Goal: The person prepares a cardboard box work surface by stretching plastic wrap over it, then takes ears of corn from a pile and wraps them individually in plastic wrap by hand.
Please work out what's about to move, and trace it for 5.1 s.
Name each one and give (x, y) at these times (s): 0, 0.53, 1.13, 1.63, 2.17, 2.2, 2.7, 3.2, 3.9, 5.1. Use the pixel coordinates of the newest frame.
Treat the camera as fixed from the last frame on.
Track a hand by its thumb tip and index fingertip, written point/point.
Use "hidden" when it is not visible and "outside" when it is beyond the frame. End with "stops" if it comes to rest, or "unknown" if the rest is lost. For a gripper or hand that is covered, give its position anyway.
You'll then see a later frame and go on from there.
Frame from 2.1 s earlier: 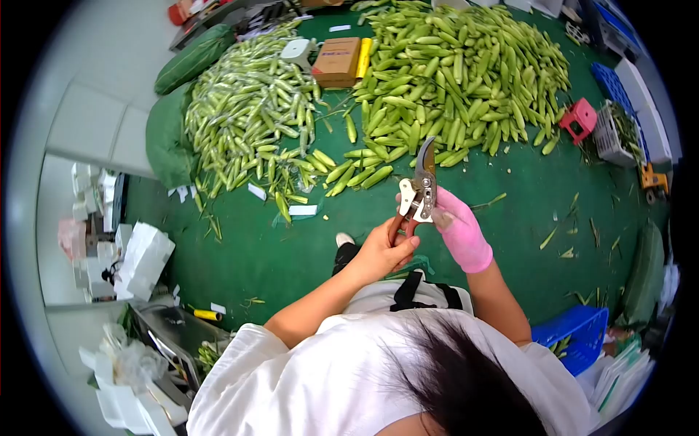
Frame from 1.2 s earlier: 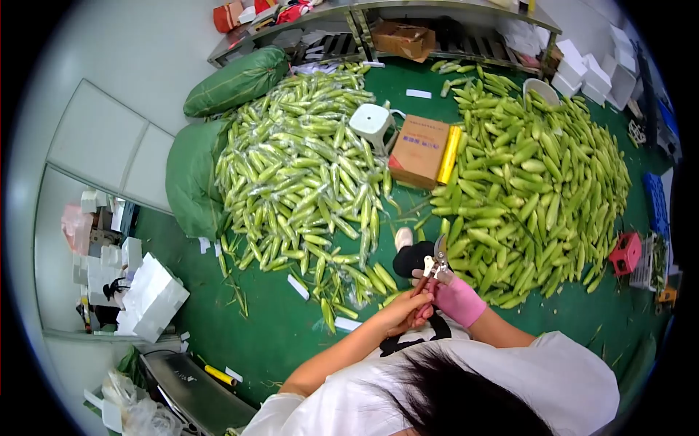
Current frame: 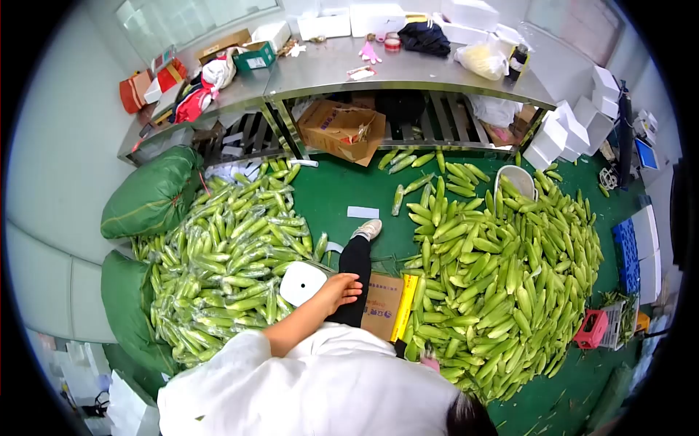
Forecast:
thin yellow plastic wrap roll: (405, 307) (405, 307) (405, 307) (405, 307) (405, 307) (405, 307) (405, 307) (405, 307) (405, 307) (307, 389)
left hand: (353, 274)/(356, 275) (358, 163)/(361, 166) (414, 200)/(422, 204) (346, 207)/(346, 215) (359, 124)/(362, 128) (371, 148)/(373, 150) (389, 302)/(391, 302) (385, 307)/(387, 307) (415, 283)/(411, 279) (359, 353)/(367, 364)
right hand: (424, 357)/(422, 354) (439, 77)/(434, 76) (426, 201)/(430, 189) (415, 318)/(414, 316) (384, 322)/(382, 321) (382, 326)/(380, 326) (398, 374)/(401, 378) (328, 376)/(330, 379) (397, 344)/(395, 346) (294, 389)/(293, 391)

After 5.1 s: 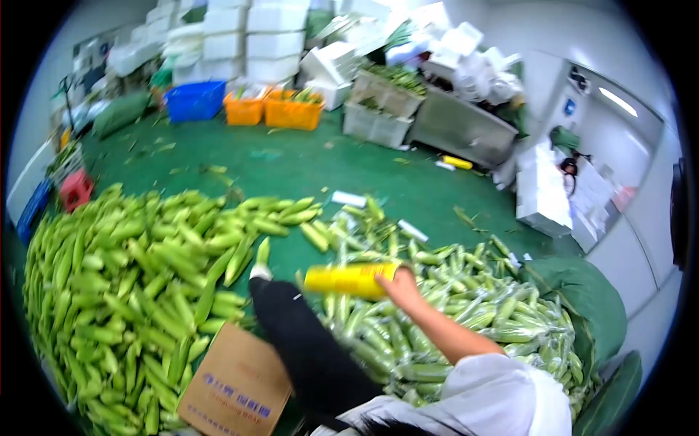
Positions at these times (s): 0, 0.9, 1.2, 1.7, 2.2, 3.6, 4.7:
thick yellow plastic wrap roll: hidden hidden hidden hidden hidden (165, 401) (209, 388)
clear plastic sleeve: hidden hidden hidden hidden hidden (165, 401) (207, 386)
right hand: (375, 277)/(377, 275) (263, 192)/(259, 189) (149, 339)/(143, 330) (190, 377)/(179, 369) unknown

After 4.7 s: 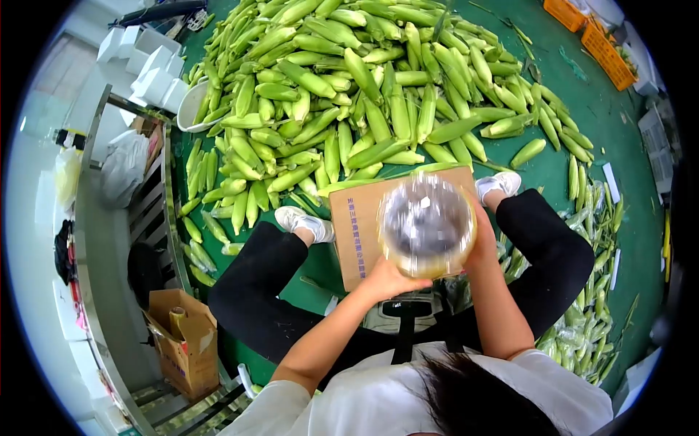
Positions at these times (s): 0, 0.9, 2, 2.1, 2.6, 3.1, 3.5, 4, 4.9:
thick yellow plastic wrap roll: (427, 227) (405, 238) (394, 201) (395, 201) (414, 215) (439, 229) (433, 234) (411, 227) (410, 228)
clear plastic sleeve: (427, 223) (497, 224) (409, 303) (412, 308) (412, 317) (391, 296) (517, 261) (584, 221) (584, 221)
left hand: (429, 280)/(414, 226) (400, 266)/(393, 219) (409, 184)/(404, 171) (404, 184)/(400, 175) (410, 233)/(412, 200) (372, 242)/(385, 224) (461, 272)/(452, 233) (407, 254)/(401, 213) (363, 227)/(363, 231)
right hand: (479, 219)/(441, 179) (589, 151)/(584, 145) (472, 348)/(471, 346) (492, 349)/(493, 338) (436, 358)/(436, 349) (395, 245)/(401, 215) (496, 234)/(490, 223) (511, 184)/(511, 165) (464, 202)/(463, 195)

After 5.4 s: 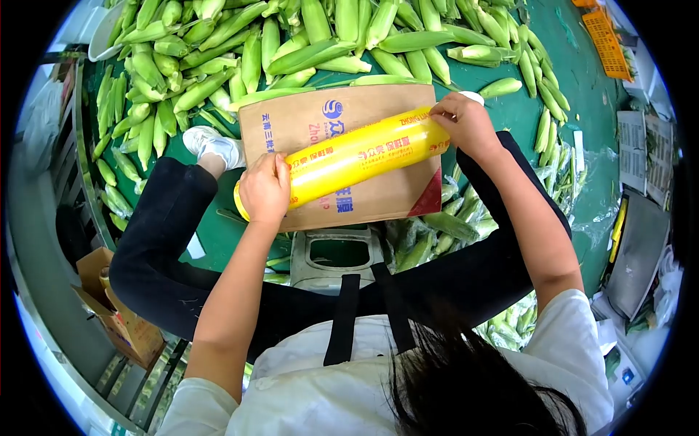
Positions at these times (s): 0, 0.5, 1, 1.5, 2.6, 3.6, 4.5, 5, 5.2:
thick yellow plastic wrap roll: (347, 159) (340, 164) (339, 160) (329, 167) (333, 196) (334, 197) (325, 190) (345, 162) (347, 166)
left hand: (279, 158)/(281, 161) (280, 160)/(281, 162) (287, 153)/(282, 142) (383, 155)/(385, 147) (307, 220)/(305, 172) (344, 203)/(346, 195) (323, 216)/(329, 211) (328, 233)/(333, 221) (320, 204)/(318, 197)
right hand: (435, 119)/(433, 113) (427, 119)/(431, 118) (433, 125)/(433, 123) (443, 165)/(445, 165) (377, 226)/(387, 212) (381, 223)/(386, 216) (345, 183)/(323, 148) (355, 185)/(331, 138) (357, 186)/(333, 145)

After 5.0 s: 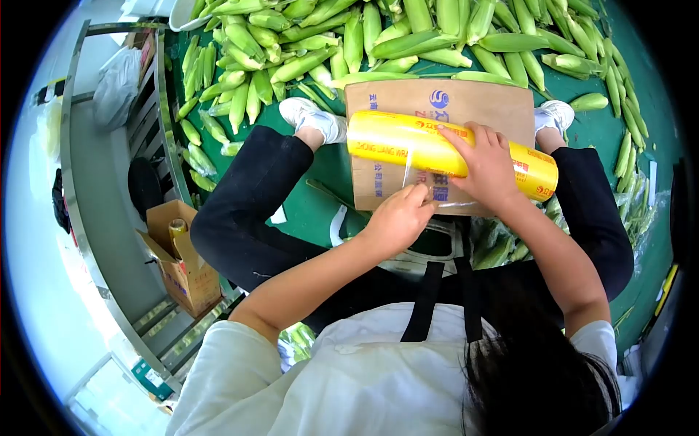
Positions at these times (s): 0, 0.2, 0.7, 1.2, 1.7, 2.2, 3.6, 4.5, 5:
thick yellow plastic wrap roll: (451, 153) (453, 157) (455, 157) (459, 158) (459, 153) (455, 149) (442, 70) (457, 109) (417, 58)
ear of corn in green husk: hidden hidden hidden hidden hidden (384, 73) (384, 73) (393, 71) (307, 36)
left hand: (426, 218)/(433, 208) (423, 189)/(422, 181) (418, 162)/(403, 171) (384, 165)/(380, 171) (409, 153)/(415, 146) (405, 151)/(408, 145) (353, 83)/(356, 84) (392, 84)/(375, 73) (315, 35)/(315, 38)
right hand: (457, 176)/(442, 127) (457, 178)/(443, 135) (458, 178)/(446, 134) (458, 177)/(448, 134) (453, 169)/(450, 128) (454, 169)/(450, 123) (448, 81)/(421, 47) (461, 132)/(424, 84) (421, 64)/(395, 41)

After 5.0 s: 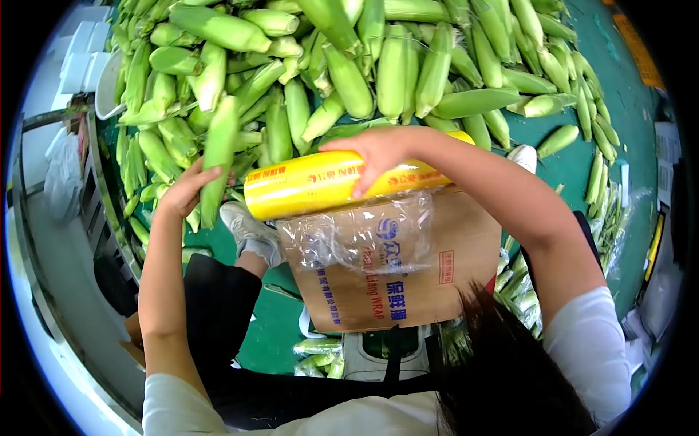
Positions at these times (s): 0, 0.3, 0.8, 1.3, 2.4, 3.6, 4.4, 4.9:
thick yellow plastic wrap roll: (355, 177) (376, 168) stops
ear of corn in green husk: (220, 158) (275, 160) (253, 183) (237, 210) stops
left hand: (225, 169)/(229, 159) (273, 181)/(269, 161) (253, 209)/(232, 190) (330, 213)/(324, 207) (323, 315)/(314, 306) (321, 341)/(320, 340) (307, 353)/(307, 351) (258, 234)/(253, 222)
right hand: (360, 200)/(325, 153) (421, 113)/(421, 116) (464, 161)/(472, 147) (442, 218)/(445, 212) (475, 316)/(476, 313) (453, 320)/(446, 313) (460, 343)/(461, 341) (444, 325)/(447, 320)

